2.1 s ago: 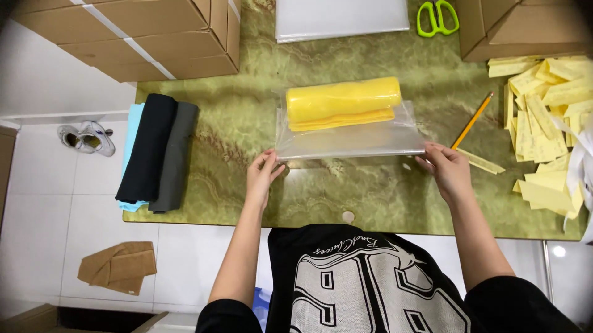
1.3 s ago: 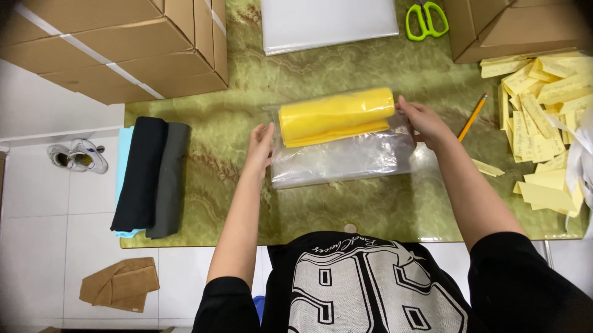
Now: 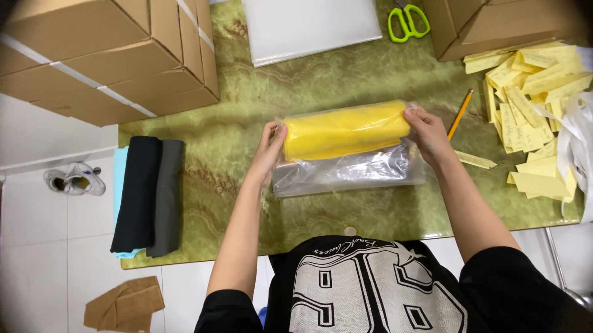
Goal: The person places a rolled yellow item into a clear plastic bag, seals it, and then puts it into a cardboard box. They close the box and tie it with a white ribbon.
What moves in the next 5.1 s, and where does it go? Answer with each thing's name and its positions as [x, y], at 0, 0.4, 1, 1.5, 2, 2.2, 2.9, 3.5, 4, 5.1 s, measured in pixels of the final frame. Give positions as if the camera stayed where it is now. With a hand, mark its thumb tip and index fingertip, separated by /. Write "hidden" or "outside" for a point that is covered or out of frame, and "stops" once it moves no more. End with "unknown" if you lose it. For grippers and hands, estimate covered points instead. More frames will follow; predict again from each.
yellow roll in clear plastic bag: [347, 141] [357, 155] [348, 153] [349, 153] [346, 147] [346, 151] [347, 159] [349, 168] [349, 171] [343, 160]
left hand: [284, 123]/[283, 122] [304, 138]/[298, 136] [286, 137]/[282, 137] [311, 164]/[294, 152] [306, 156]/[289, 146] [302, 166]/[283, 154] [283, 200]/[279, 190] [286, 208]/[279, 199] [286, 209]/[281, 199] [441, 205]/[439, 202]
right hand: [405, 109]/[400, 112] [415, 118]/[421, 108] [402, 125]/[404, 124] [394, 149]/[401, 135] [387, 140]/[395, 126] [390, 150]/[408, 132] [418, 179]/[418, 179] [417, 197]/[420, 200] [415, 219]/[427, 207] outside

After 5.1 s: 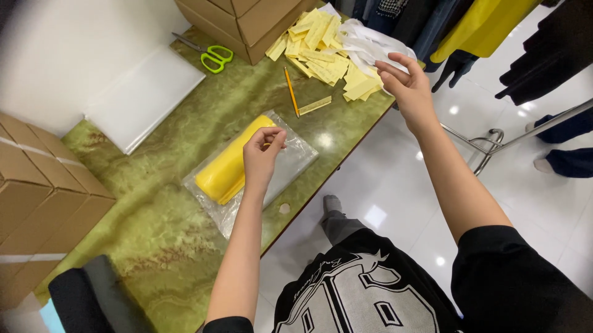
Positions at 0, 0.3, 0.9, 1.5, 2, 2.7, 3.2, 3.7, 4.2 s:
white ribbon strip: hidden hidden hidden hidden hidden [358, 43] [342, 38] [333, 47] [310, 87]
left hand: [284, 133]/[283, 133] [282, 75]/[287, 90] outside [282, 77]/[281, 71] [312, 76]/[314, 73] [320, 73]/[322, 70] [330, 61]/[332, 67] [321, 68]/[320, 72] [300, 86]/[304, 79]
right hand: [384, 74]/[388, 57] [382, 13]/outside outside [385, 62]/[384, 59] [379, 62]/[384, 54] [394, 65]/[404, 56] [332, 76]/[329, 60] [326, 89]/[322, 85] [333, 137]/[333, 135]

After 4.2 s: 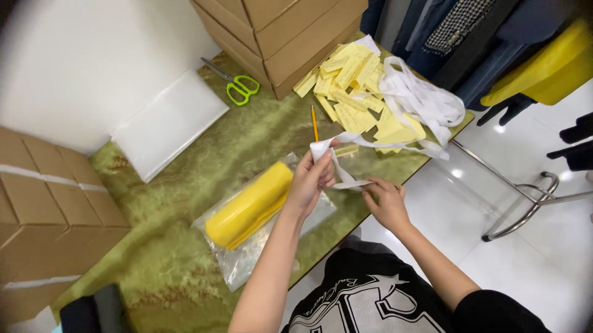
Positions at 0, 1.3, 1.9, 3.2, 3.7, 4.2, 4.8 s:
white ribbon strip: [343, 148] [303, 282] [294, 281] [269, 304] [304, 282] [291, 258] [288, 257]
left hand: [331, 154]/[337, 143] [269, 312]/[273, 307] [277, 295]/[282, 295] [263, 301]/[271, 308] [251, 282]/[296, 294] outside/[266, 311] [166, 286]/[183, 260]
right hand: [363, 194]/[362, 191] [356, 243]/[348, 243] [347, 263]/[352, 242] [284, 283]/[288, 280] [325, 243]/[328, 238] [363, 222]/[360, 224] [386, 225]/[390, 227]

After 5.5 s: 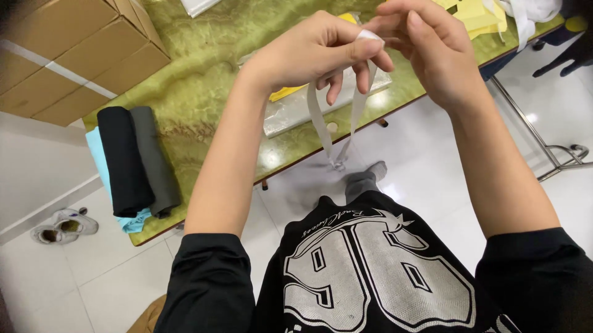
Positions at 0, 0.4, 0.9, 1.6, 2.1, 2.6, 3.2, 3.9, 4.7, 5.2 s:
white ribbon strip: [357, 106] [325, 117] [306, 133] [343, 59] outside outside outside outside stops
left hand: [382, 46]/[386, 75] [330, 77]/[332, 99] [311, 104]/[313, 109] [270, 8]/[283, 10] outside [428, 12]/[425, 22] outside outside outside outside
right hand: [411, 17]/[382, 11] [321, 64]/[336, 89] [314, 104]/[317, 114] [390, 104]/[387, 103] outside outside outside outside outside outside

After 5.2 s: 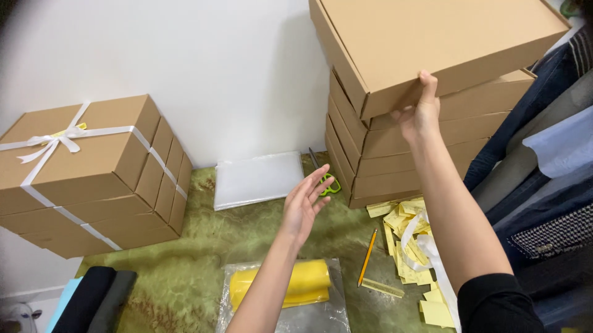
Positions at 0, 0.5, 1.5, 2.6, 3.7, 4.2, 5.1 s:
yellow roll in clear plastic bag: [283, 294] [283, 294] [283, 294] [283, 294] [283, 294] [283, 294] outside
cardboard box with hinged lid: [431, 42] [353, 95] [270, 215] [276, 219] [282, 218] [279, 225] [279, 225]
left hand: [310, 179]/[323, 168] [292, 183]/[281, 174] [198, 251]/[200, 249] [196, 236]/[209, 243] [184, 243]/[195, 246] [211, 294]/[219, 285] [228, 309]/[228, 286]
right hand: [422, 69]/[421, 82] [345, 163]/[361, 155] [277, 254]/[285, 264] [261, 158]/[270, 156] [255, 169]/[258, 158] [343, 272]/[349, 254] outside

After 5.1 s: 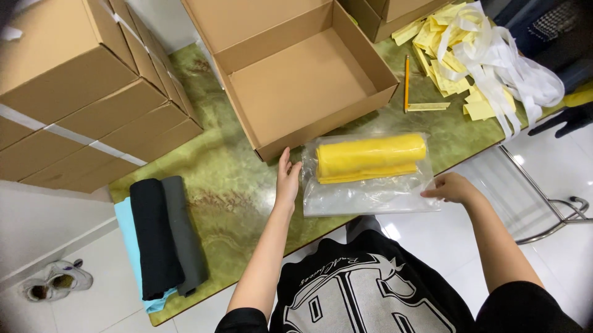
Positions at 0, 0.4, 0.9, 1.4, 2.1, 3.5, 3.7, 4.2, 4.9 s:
yellow roll in clear plastic bag: [371, 167] [371, 170] [377, 175] [389, 130] [304, 84] [295, 109] hidden hidden hidden
cardboard box with hinged lid: [301, 85] [301, 85] [301, 85] [301, 85] [301, 85] [302, 87] [304, 87] [304, 102] [301, 105]
left hand: [300, 163]/[287, 147] [321, 156]/[299, 156] [338, 158]/[323, 164] [342, 121]/[318, 123] [260, 79]/[260, 97] [206, 124]/[206, 120] [198, 142]/[204, 133] [215, 143]/[215, 140] [235, 143]/[227, 143]
right hand: [424, 195]/[434, 193] [422, 140]/[424, 152] [417, 148]/[421, 157] [441, 95]/[438, 102] [324, 42]/[331, 48] [392, 41]/[394, 38] [398, 97]/[398, 63] [400, 121]/[399, 111] [370, 92]/[371, 93]

